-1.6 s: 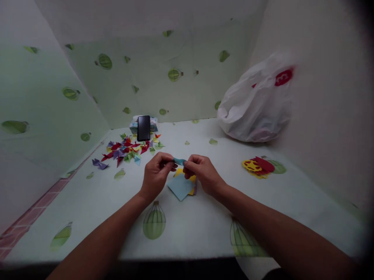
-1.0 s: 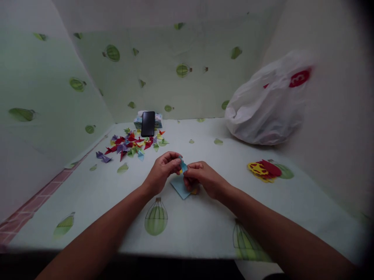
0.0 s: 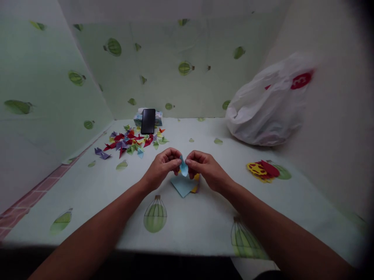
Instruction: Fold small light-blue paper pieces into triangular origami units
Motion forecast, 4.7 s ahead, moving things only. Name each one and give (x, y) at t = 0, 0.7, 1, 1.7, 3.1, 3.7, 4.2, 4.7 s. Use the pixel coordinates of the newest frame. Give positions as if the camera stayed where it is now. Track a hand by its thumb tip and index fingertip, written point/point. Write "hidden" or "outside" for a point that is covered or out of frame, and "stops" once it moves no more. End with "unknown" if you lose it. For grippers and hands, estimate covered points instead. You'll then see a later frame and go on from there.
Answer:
left hand: (183, 161)/(181, 158) (185, 160)/(184, 164) stops

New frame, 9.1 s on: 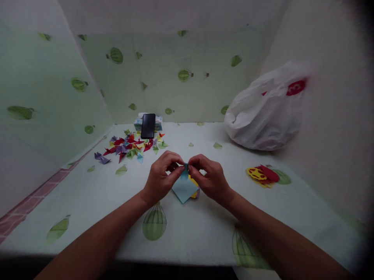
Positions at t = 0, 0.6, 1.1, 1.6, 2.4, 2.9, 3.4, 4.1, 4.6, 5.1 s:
right hand: (189, 167)/(189, 170) (189, 168)/(188, 171) (185, 168)/(188, 171) (185, 169)/(189, 172) (185, 172)/(188, 175) (187, 163)/(188, 168) (183, 169)/(186, 173) stops

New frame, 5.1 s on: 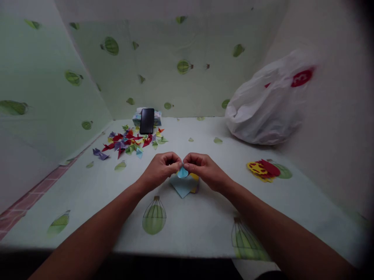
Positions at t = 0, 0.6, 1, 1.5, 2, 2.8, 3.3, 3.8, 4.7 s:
small folded light-blue origami paper: (182, 172) (184, 172) (177, 159) (183, 158) (185, 156) (184, 158) (184, 160) (182, 158) (183, 164)
left hand: (184, 164)/(181, 167) (185, 164)/(183, 169) (174, 151)/(171, 157) (180, 158)/(179, 155) (185, 163)/(180, 164) (188, 167)/(180, 168) (189, 169)/(181, 161) (187, 163)/(180, 158) (184, 158)/(181, 161)
right hand: (182, 166)/(186, 168) (183, 170)/(186, 169) (182, 162)/(188, 163) (185, 161)/(185, 162) (184, 161)/(184, 164) (184, 160)/(186, 156) (185, 159)/(184, 158) (185, 158)/(184, 157) (182, 162)/(181, 165)

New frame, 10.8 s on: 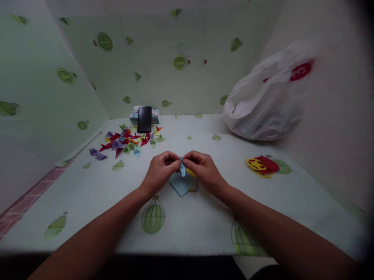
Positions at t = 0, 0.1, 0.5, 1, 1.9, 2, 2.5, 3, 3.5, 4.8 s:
small folded light-blue origami paper: (182, 167) (182, 167) (183, 168) (183, 167) (181, 169) (182, 170) (181, 172) (180, 164) (180, 158) (185, 161)
left hand: (183, 162)/(180, 162) (183, 162)/(181, 162) (183, 162)/(181, 162) (183, 161)/(181, 162) (184, 159)/(182, 162) (184, 160)/(182, 162) (181, 159)/(179, 162) (177, 158)/(174, 161) (177, 156)/(174, 158) (180, 155)/(181, 158)
right hand: (183, 161)/(182, 164) (183, 161)/(183, 164) (183, 161)/(183, 165) (183, 160)/(184, 164) (181, 160)/(183, 166) (182, 160)/(183, 166) (180, 163)/(183, 167) (181, 163)/(183, 163) (182, 160)/(186, 161) (187, 156)/(190, 152)

